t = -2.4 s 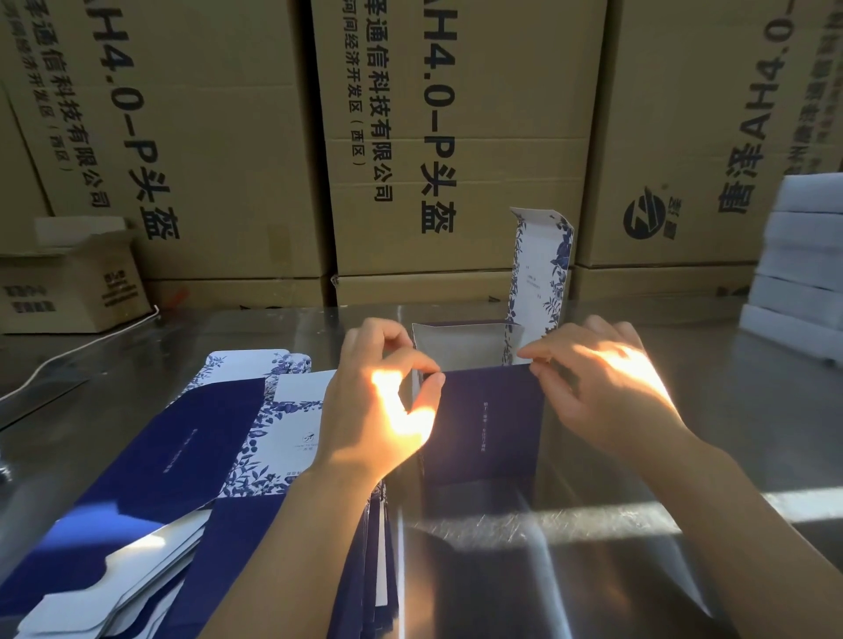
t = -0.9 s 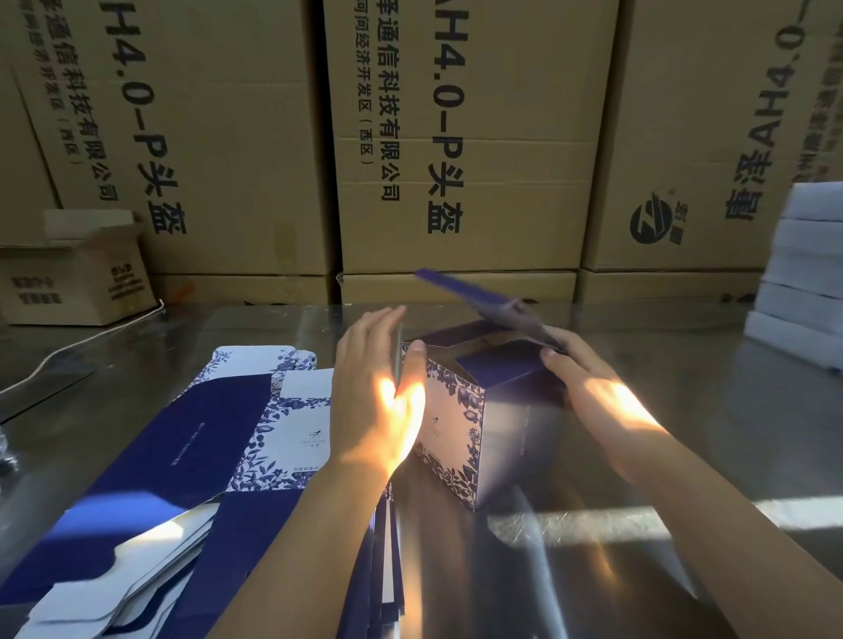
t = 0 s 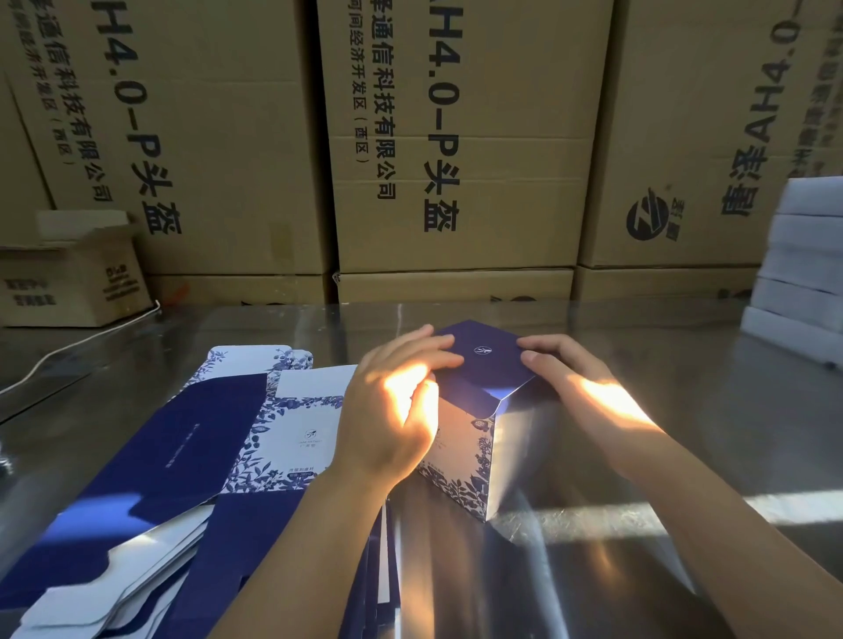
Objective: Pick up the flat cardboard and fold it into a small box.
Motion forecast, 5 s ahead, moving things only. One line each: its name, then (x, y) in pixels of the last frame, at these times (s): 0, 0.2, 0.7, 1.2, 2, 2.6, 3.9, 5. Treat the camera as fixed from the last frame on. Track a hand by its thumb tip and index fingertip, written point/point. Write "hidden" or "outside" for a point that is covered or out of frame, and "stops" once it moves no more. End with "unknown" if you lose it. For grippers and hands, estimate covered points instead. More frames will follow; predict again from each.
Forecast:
blue and white floral box: (477, 411) (479, 412) (476, 409) (484, 416) (501, 412) (513, 447) (499, 452) (504, 453)
left hand: (419, 376)/(459, 356) (425, 388)/(461, 361) (464, 383)/(472, 356) (473, 380)/(485, 369) (459, 389)/(434, 300) (491, 358)/(492, 351) (493, 369)/(496, 372) (470, 357)/(475, 366)
right hand: (524, 355)/(515, 347) (523, 352)/(513, 341) (494, 371)/(490, 374) (537, 342)/(529, 339) (548, 356)/(527, 307) (521, 360)/(515, 342) (508, 376)/(514, 377) (523, 364)/(535, 373)

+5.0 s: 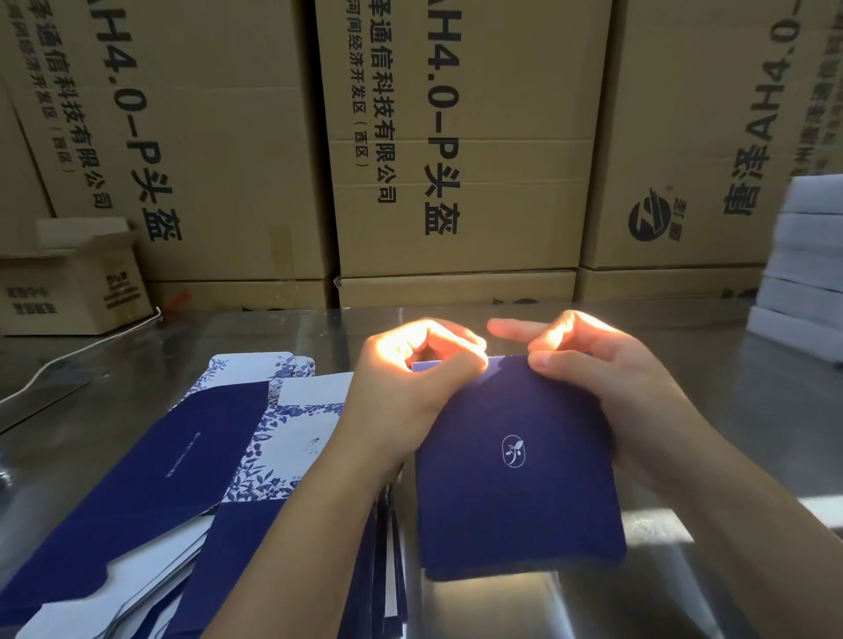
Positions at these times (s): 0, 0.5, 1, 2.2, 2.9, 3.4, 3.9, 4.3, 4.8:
blue and white floral box: (514, 461) (513, 463) (511, 496) (509, 498) (512, 499) (487, 437) (489, 417) stops
left hand: (476, 362)/(482, 372) (459, 352)/(469, 351) (460, 375)/(473, 389) (457, 367)/(457, 386) (456, 372)/(459, 383) (422, 330)/(423, 338) (483, 400)/(482, 370) (476, 384)/(480, 369) (464, 384)/(463, 361)
right hand: (531, 369)/(544, 379) (521, 354)/(511, 359) (517, 371)/(518, 386) (516, 374)/(510, 394) (512, 461)/(491, 450) (489, 425)/(472, 406) (492, 396)/(487, 372) (492, 389)/(486, 378) (504, 393)/(501, 373)

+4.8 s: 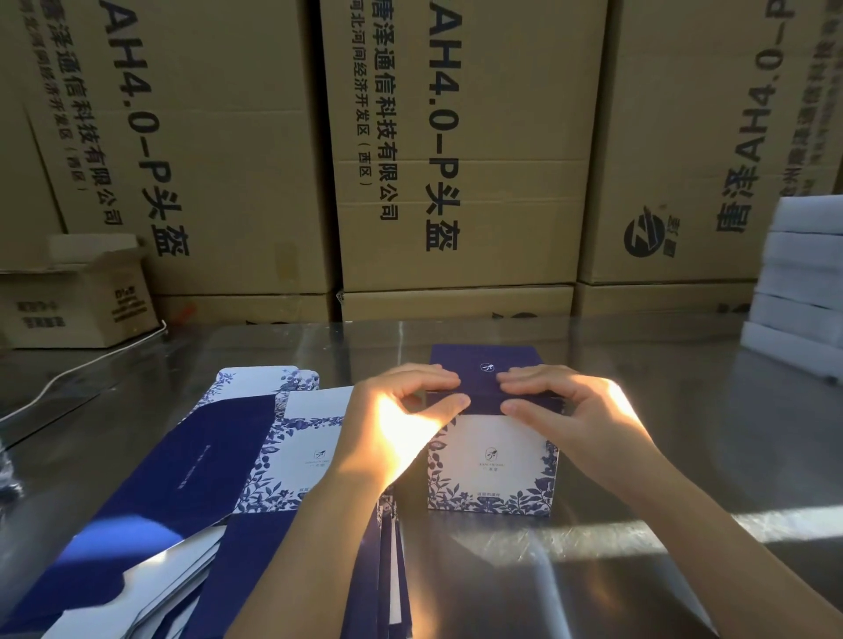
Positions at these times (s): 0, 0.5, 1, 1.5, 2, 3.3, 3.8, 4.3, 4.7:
left hand: (465, 399)/(464, 377) (465, 397)/(466, 387) (464, 397)/(464, 385) (462, 400)/(464, 386) (460, 400)/(462, 387) (446, 391)/(457, 367) (463, 401)/(457, 348) (470, 405)/(463, 358) (468, 409)/(462, 358)
right hand: (503, 408)/(500, 389) (501, 405)/(499, 386) (513, 405)/(514, 390) (518, 406)/(513, 389) (536, 407)/(525, 392) (533, 389)/(529, 380) (533, 387)/(531, 354) (532, 390)/(521, 371) (532, 390)/(523, 366)

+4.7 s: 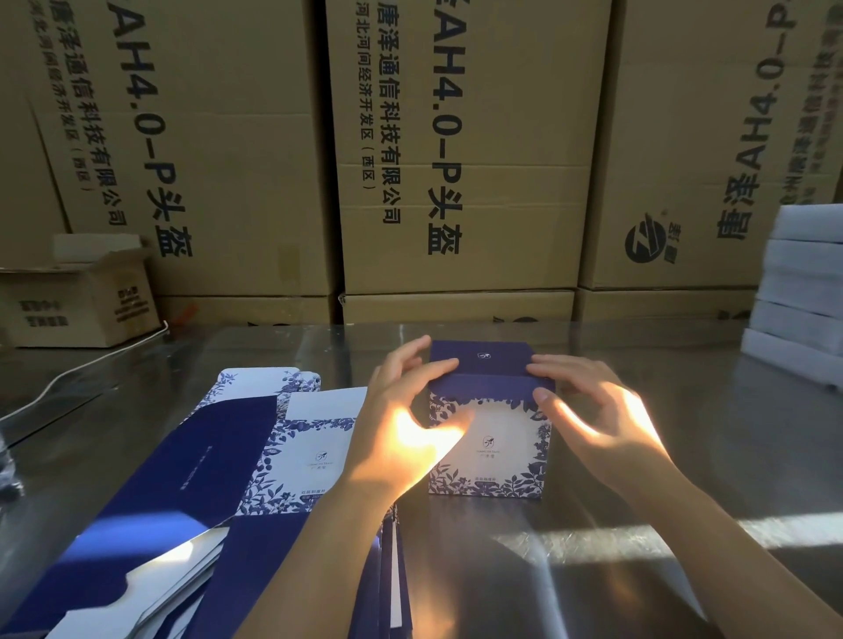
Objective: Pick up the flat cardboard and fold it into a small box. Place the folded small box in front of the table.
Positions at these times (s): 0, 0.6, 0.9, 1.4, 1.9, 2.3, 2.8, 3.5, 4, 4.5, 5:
blue and white floral box: (487, 420) (486, 418) (482, 416) (421, 315) (356, 325) stops
blue and white floral box blank: (252, 484) (252, 484) (252, 484) (252, 484) (252, 484) (252, 484) (252, 484) (252, 484) (275, 493) (264, 491) (259, 493)
left hand: (470, 413)/(465, 361) (478, 415)/(470, 361) (457, 397)/(463, 372) (397, 303)/(401, 289) (333, 310)/(335, 297) (328, 322)/(323, 277) (308, 379)/(287, 336) (302, 436)/(270, 412) (284, 434)/(222, 420) (242, 447)/(211, 421) (248, 451)/(161, 442)
right hand: (534, 394)/(525, 371) (538, 389)/(518, 373) (519, 398)/(511, 378) (451, 316)/(440, 291) (382, 314)/(371, 294) (382, 324)/(375, 277) (414, 372)/(419, 323) (381, 496)/(380, 488) (380, 484)/(382, 490) (364, 493)/(379, 478) (359, 508)/(380, 474)

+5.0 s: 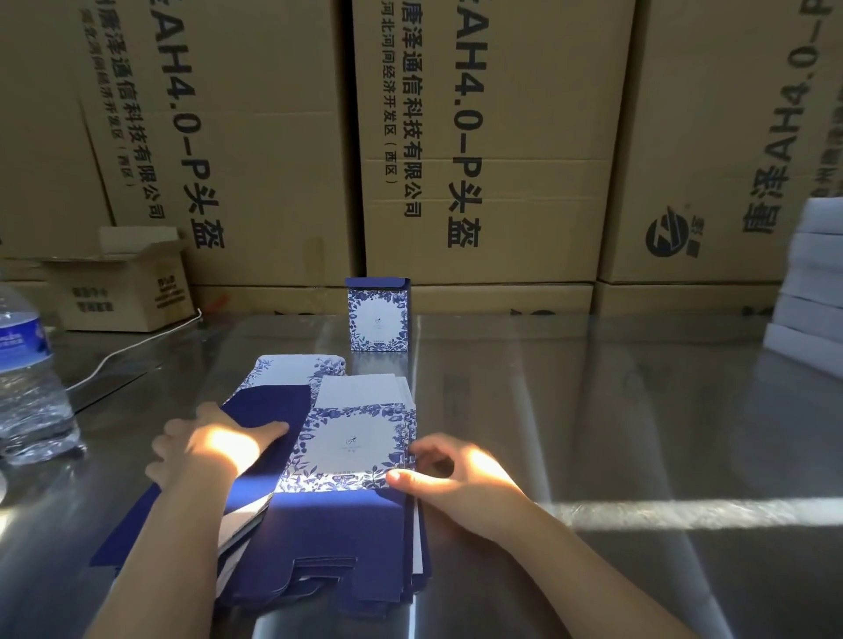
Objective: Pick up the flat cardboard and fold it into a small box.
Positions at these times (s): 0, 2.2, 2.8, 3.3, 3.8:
blue and white floral box blank: (287, 468) (542, 401) (494, 411) (509, 413) (518, 414)
left hand: (282, 424)/(205, 413) (478, 327)/(496, 349) (447, 354)/(488, 370) (451, 348)/(470, 374) (465, 409)/(461, 412)

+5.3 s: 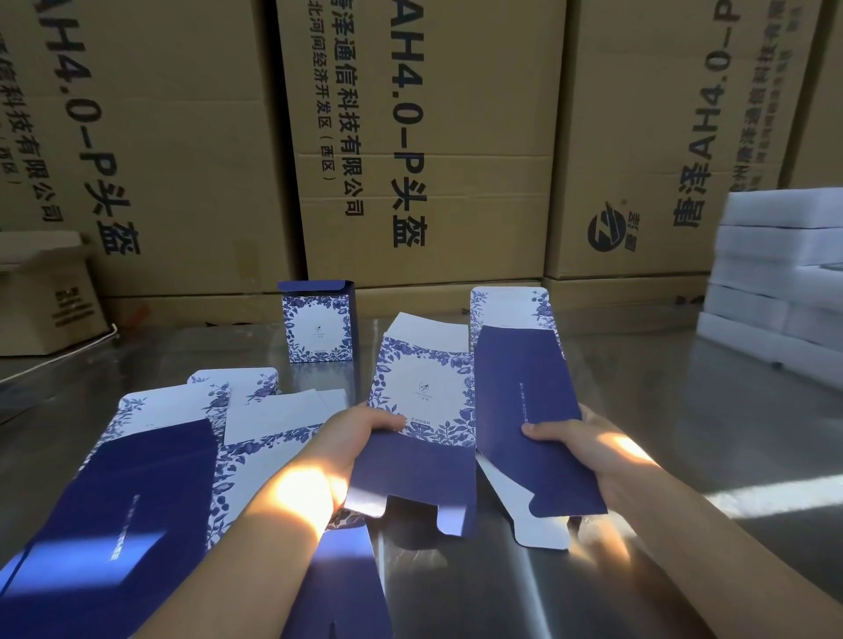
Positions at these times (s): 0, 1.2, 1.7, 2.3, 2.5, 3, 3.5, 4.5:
blue and white floral box blank: (472, 419) (460, 397) (453, 411) (456, 399) (458, 385) (442, 381) (451, 381) (464, 377)
left hand: (403, 427)/(398, 428) (367, 355)/(447, 406) (396, 370)/(451, 399) (385, 358)/(468, 400) (416, 378)/(466, 390) (389, 355)/(437, 373) (386, 360)/(434, 371) (416, 375)/(475, 384)
right hand: (518, 427)/(532, 409) (498, 418)/(480, 362) (487, 434)/(457, 400) (479, 438)/(461, 387) (480, 462)/(465, 376) (486, 465)/(497, 360) (517, 432)/(510, 354) (456, 498)/(479, 369)

